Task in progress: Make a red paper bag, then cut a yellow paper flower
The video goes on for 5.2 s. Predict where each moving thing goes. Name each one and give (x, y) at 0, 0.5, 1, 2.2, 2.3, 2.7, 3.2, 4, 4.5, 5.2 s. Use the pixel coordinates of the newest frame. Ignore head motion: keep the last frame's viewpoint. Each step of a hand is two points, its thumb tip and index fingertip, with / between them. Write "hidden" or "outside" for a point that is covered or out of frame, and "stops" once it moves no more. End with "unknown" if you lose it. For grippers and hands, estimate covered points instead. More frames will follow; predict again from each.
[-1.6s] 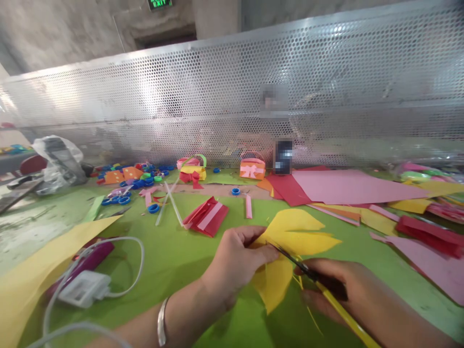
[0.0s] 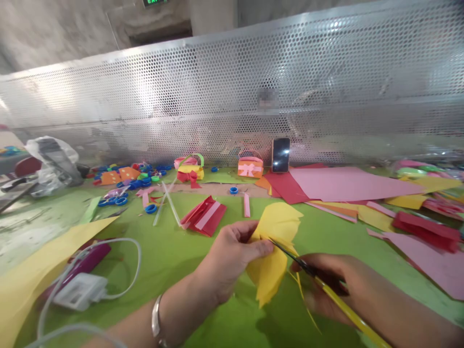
yellow paper flower: (276, 247) (268, 229) (269, 234) (280, 250) (279, 248) (279, 250) (280, 252) (290, 268) stops
scissors with red and yellow handles: (318, 278) (323, 276) (328, 273) (326, 280) (326, 280) (319, 280) (321, 284) (326, 291) (323, 292) (322, 291)
left hand: (286, 249)/(280, 232) (268, 232)/(263, 220) (274, 239)/(270, 225) (287, 252)/(284, 232) (286, 250)/(283, 230) (283, 253)/(283, 239) (285, 256)/(281, 229) (296, 273)/(297, 245) (294, 276)/(297, 250) (295, 276)/(295, 248)

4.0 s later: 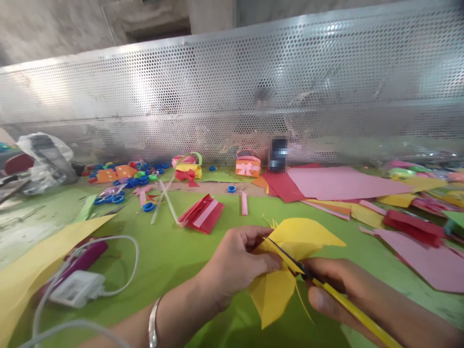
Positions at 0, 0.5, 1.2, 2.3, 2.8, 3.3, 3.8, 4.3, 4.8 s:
yellow paper flower: (286, 263) (287, 266) (286, 265) (285, 254) (303, 283) (290, 276) (285, 254) (292, 264) (288, 262)
scissors with red and yellow handles: (319, 281) (315, 283) (315, 282) (390, 248) stops
left hand: (292, 267)/(293, 241) (290, 270)/(292, 246) (290, 270)/(290, 244) (286, 249)/(279, 247) (319, 269)/(303, 300) (303, 266)/(311, 292) (282, 263)/(286, 262) (297, 272)/(296, 261) (286, 259)/(291, 254)
right hand: (303, 296)/(298, 302) (300, 291)/(273, 284) (296, 296)/(279, 289) (315, 255)/(290, 221) (301, 272)/(303, 280) (300, 277)/(305, 287) (315, 294)/(280, 249) (302, 252)/(285, 239) (300, 263)/(296, 229)

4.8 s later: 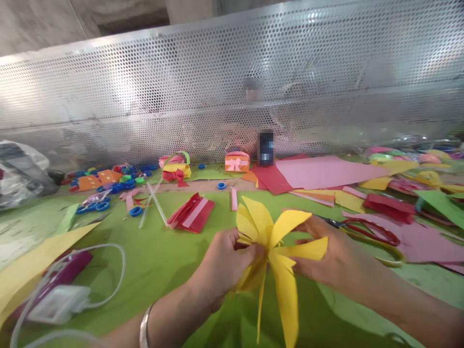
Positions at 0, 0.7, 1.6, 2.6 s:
yellow paper flower: (274, 254) (278, 277) (277, 271) (271, 286)
left hand: (272, 253)/(277, 246) (282, 262)/(272, 272) (266, 253)/(266, 265) (272, 253)/(274, 258)
right hand: (285, 254)/(282, 221) (293, 240)/(300, 249) (300, 245)/(318, 249) (288, 259)/(288, 272)

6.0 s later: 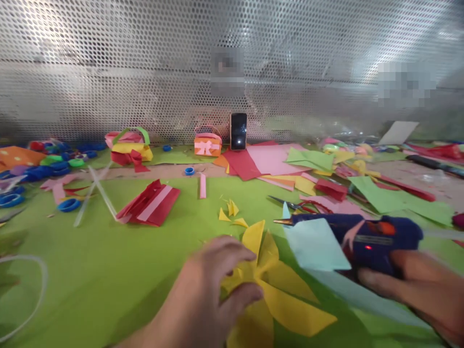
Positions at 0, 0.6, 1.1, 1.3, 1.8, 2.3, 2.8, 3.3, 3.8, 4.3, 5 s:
dark blue hot glue gun: (366, 240) (369, 212) (353, 289) (344, 330) (304, 287) (343, 274) (282, 276) (277, 313) (290, 311) (301, 263) (279, 289)
light blue paper scrap: (319, 249) (245, 215) (337, 296) hidden (279, 292) (240, 257) (268, 294) (250, 246) (263, 255) (231, 251) (243, 260)
left hand: (261, 283)/(259, 259) (226, 226)/(223, 233) (278, 236)/(299, 251) (311, 295)/(312, 313) (272, 249)/(261, 255) (233, 235)/(237, 234) unknown
right hand: (347, 266)/(349, 259) (344, 240)/(339, 256) (348, 273)/(309, 245) (359, 295)/(308, 254) (336, 279)/(295, 249) (394, 273)/(360, 229) (343, 276)/(297, 246) (303, 285)/(279, 262) (322, 279)/(295, 260) (334, 252)/(319, 232) (316, 277)/(279, 255)

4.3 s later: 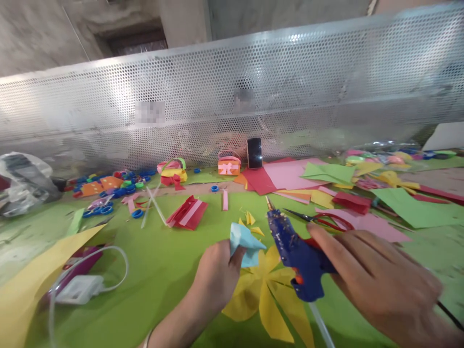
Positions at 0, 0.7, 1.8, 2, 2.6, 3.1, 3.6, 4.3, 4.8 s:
dark blue hot glue gun: (299, 253) (281, 271) (291, 290) (293, 293) (291, 296) (286, 280) (291, 256) (299, 289) (332, 234)
light blue paper scrap: (246, 244) (252, 245) (236, 274) (238, 266) (236, 268) (229, 260) (233, 251) (266, 240) (264, 253)
left hand: (250, 244)/(236, 263) (265, 246)/(255, 269) (258, 312)/(272, 286) (251, 291)/(274, 268) (253, 278)/(263, 251) (255, 257)/(254, 263) (224, 262)/(237, 249) (269, 271)/(283, 257) (260, 274)/(273, 272)
right hand: (325, 245)/(312, 229) (308, 262)/(283, 248) unknown

